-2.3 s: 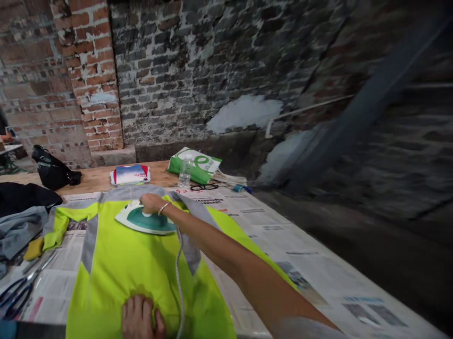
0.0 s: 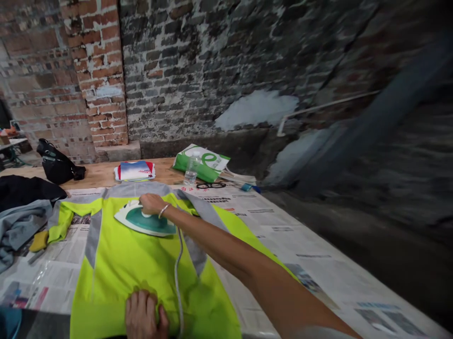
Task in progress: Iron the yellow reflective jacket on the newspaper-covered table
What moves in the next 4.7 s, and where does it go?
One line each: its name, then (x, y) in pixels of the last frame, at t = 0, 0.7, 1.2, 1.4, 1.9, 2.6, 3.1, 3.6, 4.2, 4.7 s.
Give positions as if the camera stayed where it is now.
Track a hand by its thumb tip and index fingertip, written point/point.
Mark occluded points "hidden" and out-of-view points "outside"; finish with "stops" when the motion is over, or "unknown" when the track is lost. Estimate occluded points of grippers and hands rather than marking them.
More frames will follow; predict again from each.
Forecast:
white and teal steam iron: (145, 219) (145, 222) (147, 218) (151, 251) (145, 217) (147, 250) (148, 213) (152, 222) (145, 226) (140, 229)
right hand: (143, 210)/(142, 205) (148, 211)/(143, 208) (147, 208)/(144, 203) (150, 239)/(146, 234) (146, 204)/(143, 202) (146, 241)/(142, 237) (149, 206)/(145, 204) (150, 213)/(147, 210) unknown

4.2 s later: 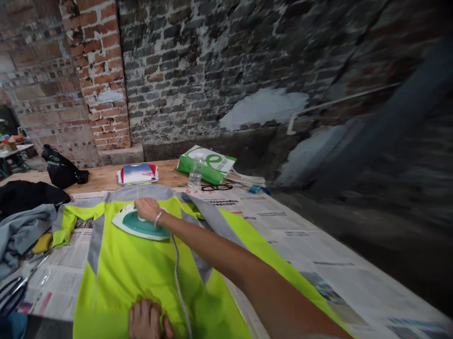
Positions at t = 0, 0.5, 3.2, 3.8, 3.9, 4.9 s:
white and teal steam iron: (149, 232) (144, 235) (146, 276) (139, 277) stops

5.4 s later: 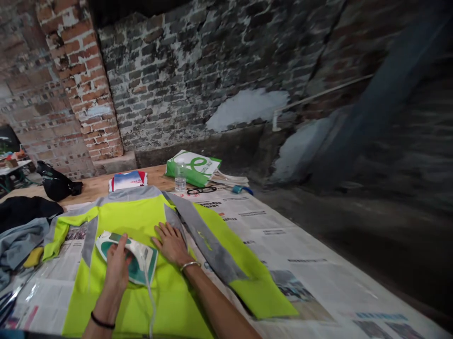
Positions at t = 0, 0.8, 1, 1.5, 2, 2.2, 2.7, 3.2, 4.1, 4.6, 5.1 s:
white and teal steam iron: (129, 258) (129, 237) (129, 237) (129, 240) (128, 220) (126, 222) (138, 220) (142, 243) (123, 246) (113, 229) (113, 222)
left hand: (126, 235)/(124, 245) (113, 222)/(115, 225) (122, 254)/(113, 238) (130, 248)/(124, 246) (130, 226)/(124, 224) (130, 226)/(124, 225) (139, 225)/(134, 222) (140, 254)/(135, 244) (121, 254)/(115, 249) (115, 234)/(108, 234) unknown
right hand: (155, 238)/(154, 229) (159, 231)/(153, 225) (155, 232)/(150, 224) (148, 241)/(149, 228) (154, 239)/(157, 227) (154, 237)/(155, 225) (150, 253)/(163, 226) (155, 267)/(161, 226) (158, 265)/(162, 227) stops

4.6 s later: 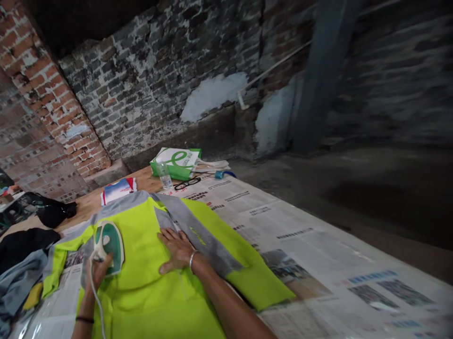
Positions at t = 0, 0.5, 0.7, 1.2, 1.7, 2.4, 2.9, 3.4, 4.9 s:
white and teal steam iron: (108, 248) (107, 240) (107, 237) (124, 240) hidden hidden hidden (133, 252) (109, 253)
right hand: (159, 274)/(157, 233) (159, 274)/(157, 233) (158, 273)/(157, 233) (156, 263)/(156, 231) (169, 235)/(163, 227) stops

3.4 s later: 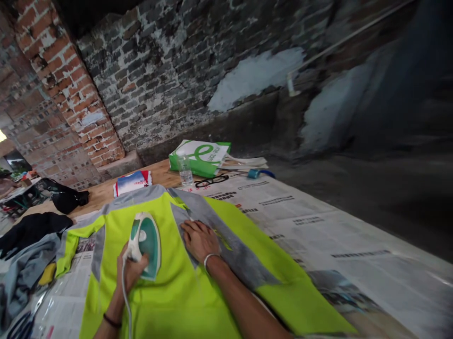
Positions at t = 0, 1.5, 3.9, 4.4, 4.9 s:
white and teal steam iron: (144, 245) (120, 243) (151, 218) (134, 249) (125, 244)
left hand: (144, 253)/(137, 244) (121, 251)/(116, 250) (160, 228)/(150, 224) (139, 265)/(131, 260) unknown
right hand: (187, 231)/(179, 226) (184, 230)/(178, 223) (189, 283)/(186, 261) (191, 286)/(188, 263) (196, 288)/(191, 266)

